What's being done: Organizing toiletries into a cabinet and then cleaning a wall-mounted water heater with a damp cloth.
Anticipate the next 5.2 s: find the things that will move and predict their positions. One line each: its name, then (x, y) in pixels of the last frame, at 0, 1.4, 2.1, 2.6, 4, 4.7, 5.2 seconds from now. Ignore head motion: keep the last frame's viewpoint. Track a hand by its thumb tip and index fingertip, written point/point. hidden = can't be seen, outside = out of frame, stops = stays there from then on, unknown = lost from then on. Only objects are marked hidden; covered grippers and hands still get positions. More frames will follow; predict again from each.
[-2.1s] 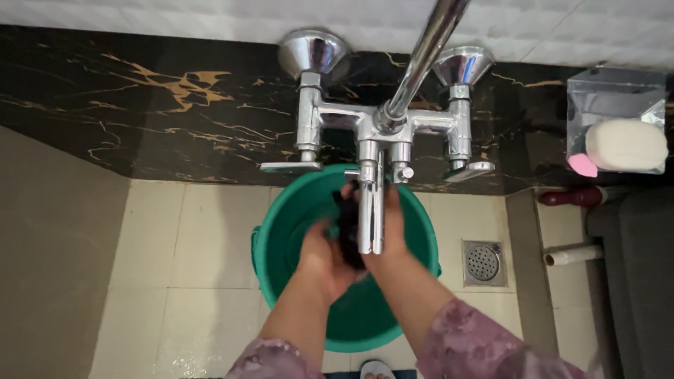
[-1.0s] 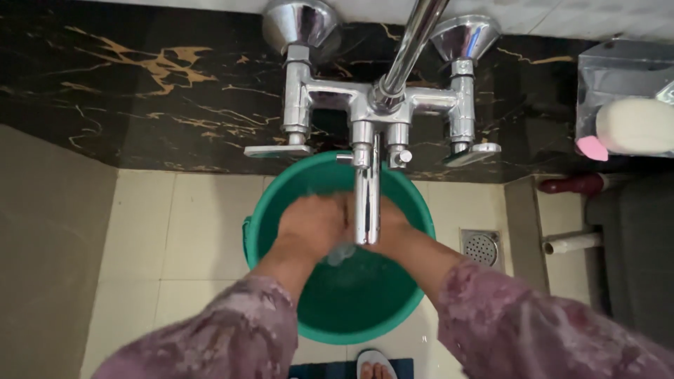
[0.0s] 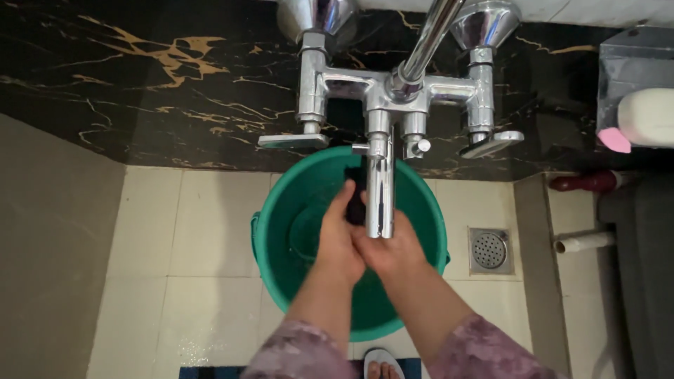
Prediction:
black cloth: (356, 200) (329, 275) (277, 263) (319, 376) hidden hidden hidden
chrome tap lever handle: (492, 143) (492, 143) (431, 218) (528, 350) stops
left hand: (348, 187)/(362, 185) (330, 246)/(331, 247) (262, 217)/(264, 219) (364, 331)/(330, 293) unknown
right hand: (376, 192)/(367, 184) (420, 190)/(407, 190) (408, 238)/(453, 217) outside/(355, 340) unknown

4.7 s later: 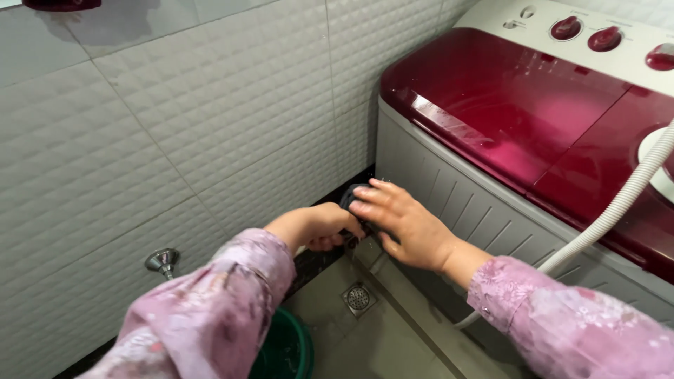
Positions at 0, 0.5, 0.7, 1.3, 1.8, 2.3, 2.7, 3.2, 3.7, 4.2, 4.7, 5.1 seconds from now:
black cloth: (356, 207) hidden hidden hidden (362, 193) (268, 164) (91, 199) outside outside hidden outside outside
left hand: (357, 230)/(340, 229) (378, 237)/(370, 237) (362, 215)/(360, 218) (370, 208)/(368, 200) (355, 199)/(356, 179) (277, 175)/(255, 163) (30, 194)/(49, 202) unknown
right hand: (379, 233)/(359, 195) (373, 219)/(375, 213) (374, 224)/(379, 222) (368, 234)/(370, 236) (350, 219)/(365, 221) (294, 152)/(290, 178) (107, 143)/(106, 151) outside unknown

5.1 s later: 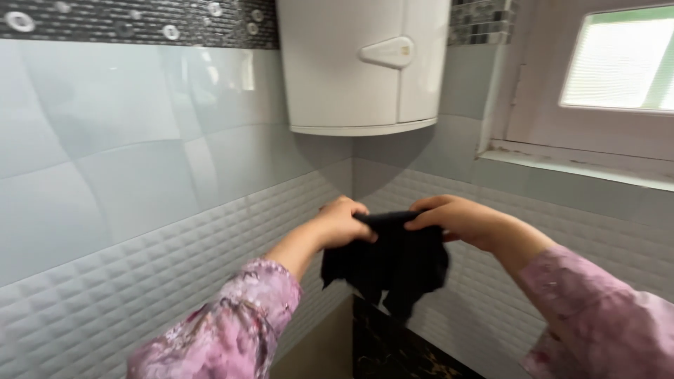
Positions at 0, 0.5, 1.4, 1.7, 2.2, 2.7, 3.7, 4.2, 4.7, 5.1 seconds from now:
black cloth: (390, 258) (374, 218) (378, 196) (368, 194) (342, 162) (331, 105) outside outside outside outside
left hand: (371, 240)/(365, 222) (357, 151)/(349, 158) (386, 161)/(372, 150) (382, 154)/(371, 142) (334, 136)/(326, 129) (279, 40)/(263, 33) outside outside (271, 0)/outside (272, 5)/outside
right hand: (412, 222)/(408, 214) (407, 187)/(403, 187) (413, 160)/(414, 152) (396, 150)/(384, 146) (374, 138)/(368, 131) unknown

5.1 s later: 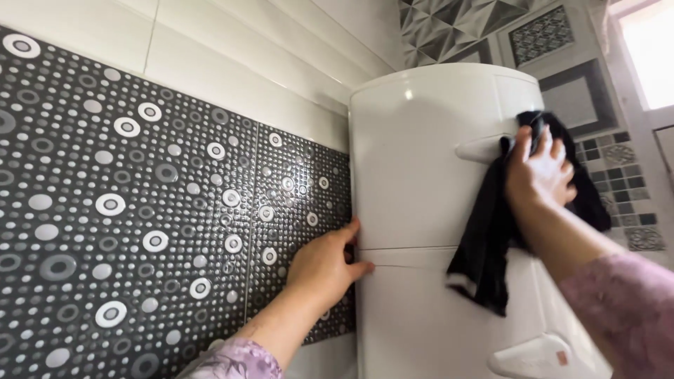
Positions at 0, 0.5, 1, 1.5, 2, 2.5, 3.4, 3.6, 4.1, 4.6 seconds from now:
black cloth: (523, 200) (486, 240) (453, 306) (524, 275) (566, 334) (483, 318) outside outside outside (463, 306)
left hand: (370, 270)/(355, 220) (371, 271)/(355, 222) (363, 259)/(362, 229) (385, 306)/(359, 255) (393, 304)/(365, 249) (378, 290)/(369, 246) (385, 363)/(366, 283) (387, 371)/(373, 288) (387, 369)/(375, 291) (355, 264)/(355, 243)
right hand: (517, 132)/(544, 126) (445, 180)/(503, 161) (386, 305)/(377, 236) (493, 206)/(547, 176) (547, 263)/(601, 268) (390, 307)/(433, 242) (612, 368)/(648, 367) outside outside (376, 283)/(369, 229)

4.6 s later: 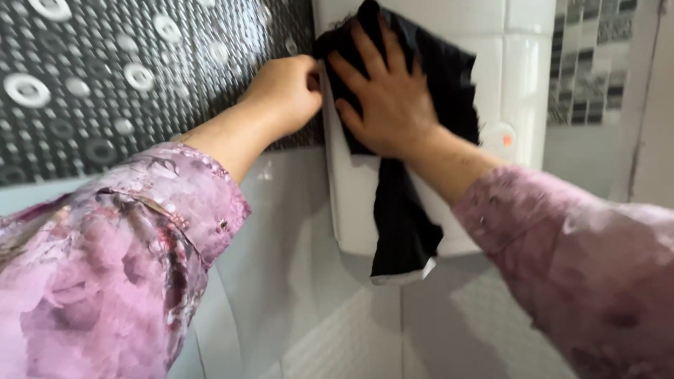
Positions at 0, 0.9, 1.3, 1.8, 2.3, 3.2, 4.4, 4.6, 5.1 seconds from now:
black cloth: (411, 121) (397, 91) (366, 19) outside (475, 106) (444, 71) (392, 65) (387, 96) (417, 136)
left hand: (319, 88)/(319, 70) (300, 85)/(308, 38) (292, 88)/(305, 50) (293, 91)/(308, 51) (292, 93)/(317, 51) (289, 98)/(312, 56) (292, 104)/(311, 71) (298, 102)/(310, 74) (301, 104)/(314, 61)
right hand: (337, 104)/(331, 48) (329, 77)/(322, 35) outside outside (477, 32)/(488, 17) outside (333, 18)/outside (329, 60)/(327, 21) (362, 115)/(353, 69)

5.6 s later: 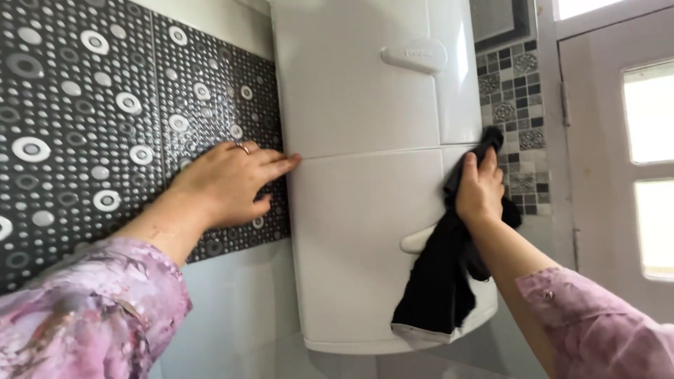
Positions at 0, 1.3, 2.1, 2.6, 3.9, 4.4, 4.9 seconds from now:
black cloth: (458, 242) (382, 309) (474, 300) (444, 338) (346, 85) (417, 85) (443, 142)
left hand: (267, 201)/(297, 153) (292, 222)/(284, 150) (302, 231)/(288, 150) (301, 232)/(288, 152) (273, 166)/(258, 99) (272, 169)/(261, 93) (279, 176)/(264, 101)
right hand: (465, 157)/(491, 143) (316, 305)/(310, 260) (468, 232)/(497, 213) (428, 300)/(464, 283) (268, 52)/(266, 16) outside (432, 69)/(456, 66)

